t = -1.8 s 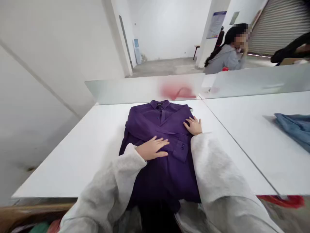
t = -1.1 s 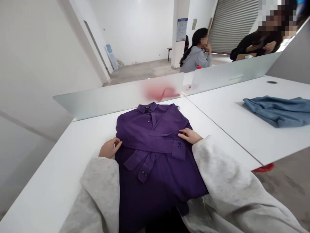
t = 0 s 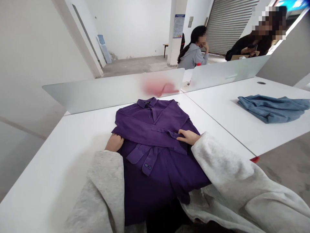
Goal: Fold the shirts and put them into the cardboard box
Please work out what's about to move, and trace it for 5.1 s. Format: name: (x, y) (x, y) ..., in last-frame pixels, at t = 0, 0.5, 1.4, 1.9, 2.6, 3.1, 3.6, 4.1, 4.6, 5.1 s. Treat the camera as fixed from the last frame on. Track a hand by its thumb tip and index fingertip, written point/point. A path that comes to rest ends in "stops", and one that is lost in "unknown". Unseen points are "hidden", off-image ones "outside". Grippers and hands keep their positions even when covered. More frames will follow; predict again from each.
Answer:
left hand: (123, 138)/(124, 140) (123, 134)/(123, 134) (160, 158)/(166, 145) (169, 176)/(172, 155) (169, 175)/(172, 155) (167, 173)/(171, 156) (154, 213)/(148, 182) outside/(129, 229) unknown
right hand: (177, 138)/(179, 136) (182, 134)/(181, 129) (162, 117)/(158, 113) (143, 117)/(145, 110) (149, 117)/(147, 109) (170, 150)/(165, 140) (179, 137)/(177, 128) (217, 152)/(210, 152) (228, 179)/(224, 181) (229, 171)/(226, 167)

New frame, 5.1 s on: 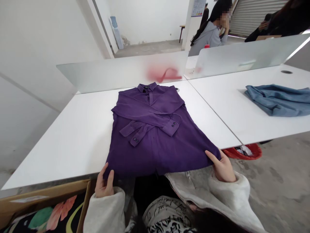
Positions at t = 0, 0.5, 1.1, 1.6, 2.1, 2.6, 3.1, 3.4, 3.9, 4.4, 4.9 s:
purple button-up shirt: (154, 128) (153, 128) (151, 127) (152, 127) (152, 127) (152, 128) (153, 139) (157, 146) (160, 130) (155, 121) (151, 127)
left hand: (113, 169)/(106, 163) (112, 180)/(108, 170) (121, 174)/(125, 161) (122, 173)/(123, 161) (126, 175)/(134, 164) (121, 182)/(134, 168) (120, 200)/(135, 189) (118, 205)/(132, 192) (121, 130)/(124, 126) (127, 94)/(122, 89) (119, 113)/(115, 114)
right hand: (205, 150)/(205, 148) (214, 163)/(218, 155) (197, 158)/(195, 150) (193, 158)/(187, 149) (199, 159)/(192, 150) (206, 161)/(194, 153) (224, 182)/(203, 174) (230, 187)/(210, 181) (206, 123)/(197, 121) (175, 91)/(177, 92) (177, 98)/(177, 100)

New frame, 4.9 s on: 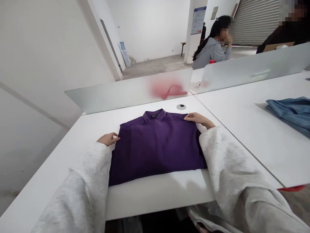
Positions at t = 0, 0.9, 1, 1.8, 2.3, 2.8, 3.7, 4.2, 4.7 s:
purple button-up shirt: (156, 146) (156, 144) (156, 143) (159, 142) (161, 141) (162, 141) (142, 142) (148, 141) (151, 140)
left hand: (121, 137)/(117, 137) (115, 125)/(113, 127) (113, 122)/(111, 123) (139, 126)/(133, 128) (139, 125)/(134, 129) (127, 129)/(123, 131) (110, 123)/(113, 126) (117, 126)/(119, 131) (123, 132)/(122, 137)
right hand: (184, 118)/(184, 120) (187, 116)/(186, 118) (188, 111)/(187, 113) (187, 118)/(185, 117) (187, 118)/(184, 117) (190, 117)/(188, 116) (123, 132)/(121, 128) (136, 125)/(139, 124) (139, 121)/(141, 120)

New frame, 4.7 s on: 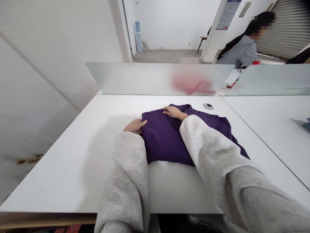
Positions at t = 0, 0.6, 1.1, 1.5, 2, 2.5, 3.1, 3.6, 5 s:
purple button-up shirt: (177, 135) (179, 135) (182, 136) (181, 136) (181, 136) (181, 136) (173, 136) (172, 139) (193, 136)
left hand: (150, 121)/(147, 126) (146, 138)/(143, 142) (145, 147)/(143, 142) (179, 156)/(173, 144) (176, 148)/(171, 138) (174, 146)/(169, 137) (232, 160)/(224, 148) (240, 170)/(233, 151) (216, 138)/(208, 129)
right hand: (163, 112)/(164, 112) (163, 113)/(164, 111) (164, 113)/(165, 111) (164, 113)/(165, 111) (172, 119)/(171, 109) (200, 162)/(195, 147) (228, 123)/(226, 121) (221, 114)/(220, 114) (254, 167)/(256, 174)

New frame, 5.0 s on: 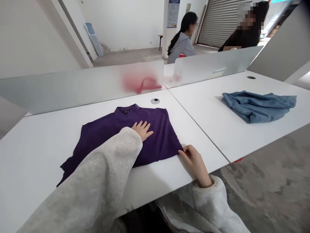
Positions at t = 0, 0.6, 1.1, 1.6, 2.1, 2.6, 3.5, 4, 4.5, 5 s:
left hand: (153, 132)/(150, 125) (152, 119)/(150, 113) (166, 120)/(164, 113) (164, 117)/(164, 113) (156, 114)/(156, 114) (138, 122)/(132, 116) (126, 166)/(123, 153) (118, 162)/(117, 152) (82, 172)/(79, 163) (119, 155)/(121, 145)
right hand: (179, 150)/(183, 154) (183, 150)/(188, 149) (184, 150)/(187, 148) (164, 155)/(161, 143) (163, 163)/(164, 148) (163, 164)/(165, 148) (133, 163)/(127, 152) (129, 162)/(124, 151) (165, 144)/(161, 135) (121, 154)/(115, 144)

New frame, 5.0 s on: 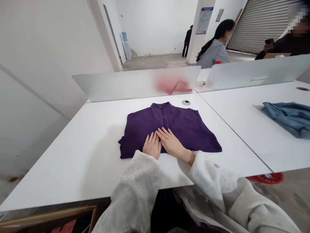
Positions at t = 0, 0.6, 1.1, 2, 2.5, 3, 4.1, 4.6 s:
purple button-up shirt: (166, 129) (166, 129) (166, 129) (170, 132) (171, 135) (162, 133) (152, 134) (152, 134)
left hand: (160, 141)/(159, 134) (137, 139)/(134, 133) (213, 155)/(208, 144) (215, 152)/(213, 150) (222, 156)/(221, 155) (190, 131)/(191, 133) (130, 163)/(120, 154) (148, 155)/(152, 143)
right hand: (162, 140)/(156, 132) (198, 125)/(196, 119) (198, 117)/(198, 113) (199, 116)/(199, 110) (204, 117)/(203, 114) (190, 101)/(188, 100) (156, 151)/(151, 139) (172, 153)/(164, 140)

